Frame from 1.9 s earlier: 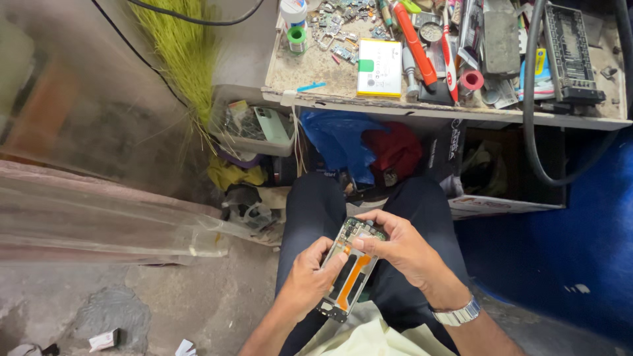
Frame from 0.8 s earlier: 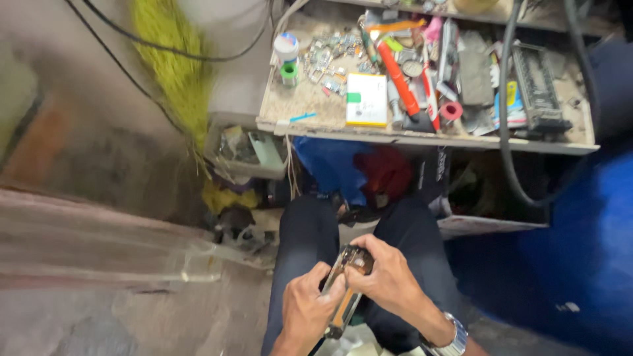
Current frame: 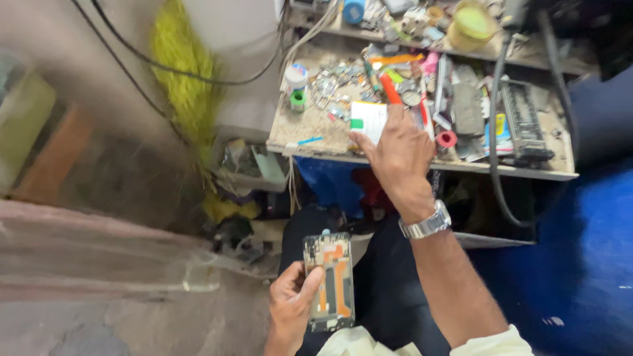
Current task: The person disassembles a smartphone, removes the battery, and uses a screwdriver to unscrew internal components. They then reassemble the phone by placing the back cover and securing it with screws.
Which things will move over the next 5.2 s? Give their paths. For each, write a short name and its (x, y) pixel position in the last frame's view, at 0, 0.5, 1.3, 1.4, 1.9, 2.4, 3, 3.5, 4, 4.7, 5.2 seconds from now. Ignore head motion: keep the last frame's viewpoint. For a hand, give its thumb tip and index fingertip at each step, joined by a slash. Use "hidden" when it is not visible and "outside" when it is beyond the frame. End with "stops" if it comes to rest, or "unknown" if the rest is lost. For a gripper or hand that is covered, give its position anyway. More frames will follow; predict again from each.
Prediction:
opened smartphone body: (329, 282) (319, 276) (329, 267) (331, 268) (329, 269) (335, 276) (342, 281) (346, 282) (349, 284) (348, 279) (346, 279)
white battery with yellow edges: (368, 123) (369, 122) (340, 278) (338, 277) (334, 279) (338, 285) (343, 293) (347, 293) (349, 295) (348, 288) (346, 289)
left hand: (319, 273)/(323, 271) (309, 264)/(313, 269) (319, 261)/(326, 260) (324, 264)/(328, 262) (322, 268)/(327, 259) (323, 273)/(332, 259) (333, 281)/(330, 255) (340, 287)/(339, 261) (346, 291)/(340, 266) (342, 288)/(345, 280) (340, 294)/(342, 286)
right hand: (353, 135)/(391, 111) (369, 120)/(374, 121) (353, 286)/(351, 260) (352, 286)/(350, 259) (351, 286)/(354, 257) (360, 289)/(355, 256) (368, 280)/(355, 281) (368, 279)/(361, 284) (359, 268)/(352, 264) (356, 256)/(346, 250) (354, 258)/(344, 250)

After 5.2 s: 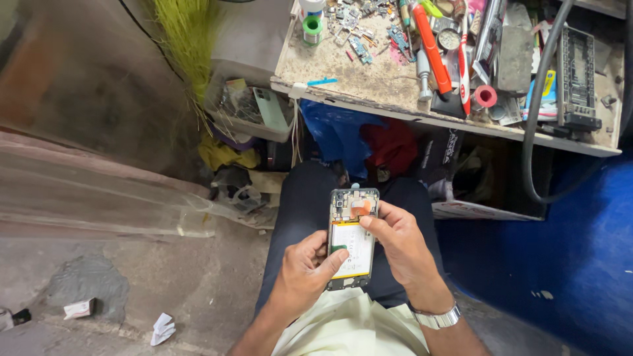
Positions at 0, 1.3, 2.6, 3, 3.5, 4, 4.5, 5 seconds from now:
opened smartphone body: (352, 239) (340, 247) (348, 260) (349, 261) (345, 260) (348, 255) (350, 234) (330, 190)
white battery with yellow edges: (351, 249) (343, 263) (350, 272) (350, 272) (346, 271) (350, 265) (351, 244) (332, 204)
left hand: (345, 254)/(347, 246) (339, 242)/(335, 233) (347, 253)/(342, 249) (347, 253)/(345, 245) (341, 245)/(347, 230) (338, 209)/(341, 209) (344, 230)/(347, 220) (322, 188)/(328, 174)
right hand: (364, 219)/(353, 209) (341, 219)/(344, 211) (353, 218)/(349, 203) (355, 220)/(353, 196) (354, 219)/(350, 193) (351, 218)/(353, 190) (363, 198)/(367, 174) (461, 69)/(439, 87)

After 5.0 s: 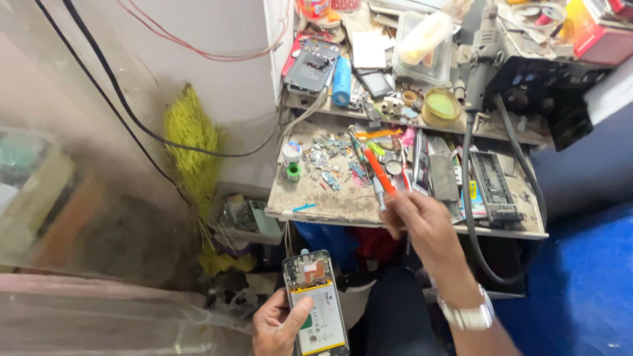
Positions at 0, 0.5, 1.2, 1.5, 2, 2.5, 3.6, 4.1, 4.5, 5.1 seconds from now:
opened smartphone body: (315, 305) (283, 309) (275, 319) (277, 320) (279, 327) (282, 333) (307, 337) (314, 344) (312, 351) outside
white battery with yellow edges: (318, 318) (287, 321) (279, 329) (280, 331) (281, 340) (283, 346) (311, 354) outside outside outside
grey phone back cover: (312, 65) (311, 65) (343, 107) (347, 186) (332, 213) stops
black motherboard cover plate: (316, 59) (313, 58) (344, 99) (348, 177) (340, 195) (335, 198) (307, 309) (308, 313) (307, 320) (312, 331)
left hand: (307, 304)/(312, 288) (275, 314)/(277, 296) (268, 320)/(270, 301) (268, 317)/(271, 298) (272, 322)/(273, 301) (273, 325)/(277, 304) (299, 327)/(299, 302) (298, 333)/(309, 312) (294, 325)/(308, 321) (295, 320)/(311, 322)
right hand: (400, 201)/(388, 212) (317, 82)/(320, 101) (361, 129)/(361, 146) (368, 215)/(367, 230) (363, 222)/(371, 229) (338, 196)/(349, 181) (325, 301)/(320, 282) (327, 306)/(324, 286) (321, 313)/(326, 282) (323, 318)/(319, 311)

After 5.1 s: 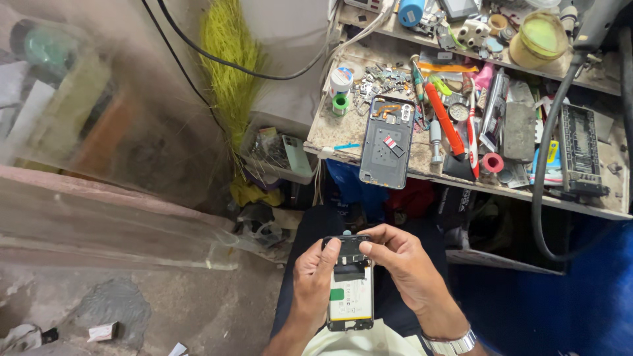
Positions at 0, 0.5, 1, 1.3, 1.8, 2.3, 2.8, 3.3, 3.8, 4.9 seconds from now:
opened smartphone body: (350, 284) (353, 288) (350, 285) (329, 270) (321, 266) (319, 267) (323, 264) (323, 262) (324, 259) (333, 271)
white battery with yellow edges: (350, 296) (353, 301) (351, 300) (332, 286) (324, 282) (322, 282) (327, 279) (327, 276) (327, 273) (334, 286)
black motherboard cover plate: (349, 256) (353, 257) (348, 253) (323, 241) (313, 239) (312, 239) (318, 237) (318, 233) (317, 229) (328, 239)
grey precision screwdriver: (435, 138) (435, 138) (435, 138) (435, 138) (438, 131) (472, 122) (415, 141) (421, 145) (419, 181) (383, 246)
left hand: (335, 243)/(349, 248) (351, 254)/(356, 250) (351, 252)/(354, 243) (325, 240)/(327, 228) (315, 240)/(317, 227) (314, 240)/(316, 229) (320, 235)/(313, 216) (319, 234)/(324, 221) (320, 232)/(325, 219) (333, 242)/(339, 234)
right hand: (363, 246)/(358, 239) (361, 245)/(357, 240) (359, 246)/(352, 241) (442, 197)/(445, 185) (435, 143)/(448, 128) (477, 120)/(468, 116) (416, 143)/(417, 137) (409, 146)/(412, 135) (423, 186)/(421, 174) (378, 253)/(379, 242)

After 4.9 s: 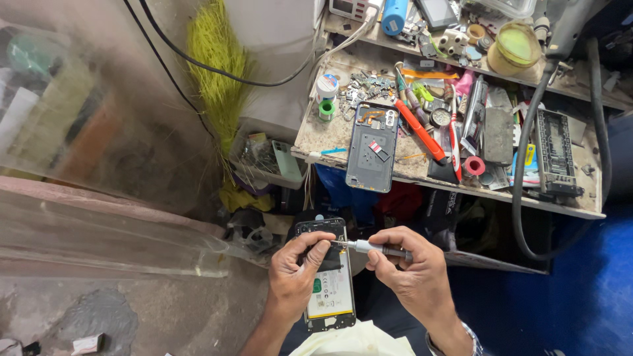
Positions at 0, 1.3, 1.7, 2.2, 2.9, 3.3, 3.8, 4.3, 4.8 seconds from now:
grey precision screwdriver: (376, 248) (342, 250) (378, 252) (369, 253) (375, 255) (372, 256) (373, 257) (343, 252) (338, 251)
left hand: (326, 245)/(332, 237) (324, 253)/(292, 212) (323, 248)/(330, 238) (326, 246)/(334, 241) (327, 250)/(336, 246) (327, 251)/(336, 248) (329, 253)/(333, 241) (330, 258)/(332, 248) (324, 257)/(330, 240)
right hand: (371, 255)/(372, 244) (342, 260)/(342, 241) (375, 259)/(376, 246) (367, 262)/(368, 247) (371, 262)/(372, 248) (372, 265)/(369, 250) (371, 263)/(373, 246) (342, 262)/(342, 242) (336, 261)/(342, 245)

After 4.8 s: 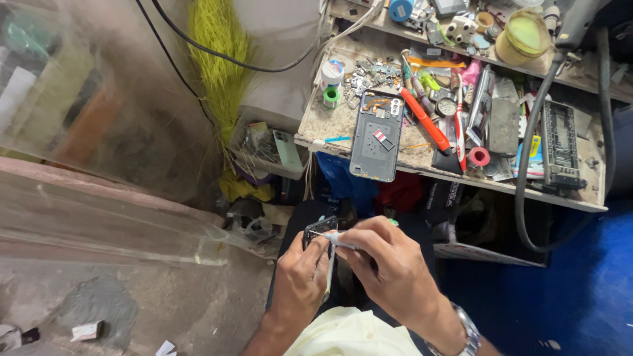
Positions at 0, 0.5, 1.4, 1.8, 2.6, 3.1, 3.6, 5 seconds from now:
opened smartphone body: (320, 259) (318, 257) (317, 255) (317, 256) (316, 247) (299, 265) (302, 266) (317, 271)
white battery with yellow edges: hidden hidden hidden hidden hidden (303, 280) (307, 280) (320, 286)
black motherboard cover plate: (319, 235) (317, 234) (316, 233) (315, 232) (315, 231) (289, 236) (293, 237) (314, 240)
grey precision screwdriver: (341, 241) (338, 240) (337, 239) (340, 240) (345, 242) (416, 156) (416, 169) (362, 250)
left hand: (326, 248)/(332, 232) (320, 249)/(326, 235) (319, 248)/(327, 232) (321, 248)/(327, 231) (323, 250)/(327, 231) (293, 240)/(295, 226) (298, 241)/(303, 228) (319, 243)/(326, 236)
right hand: (339, 251)/(345, 235) (337, 246)/(341, 232) (335, 245)/(342, 226) (334, 243)/(337, 230) (334, 250)/(339, 230) (402, 157)/(409, 141) (401, 170)/(411, 157) (348, 257)/(349, 238)

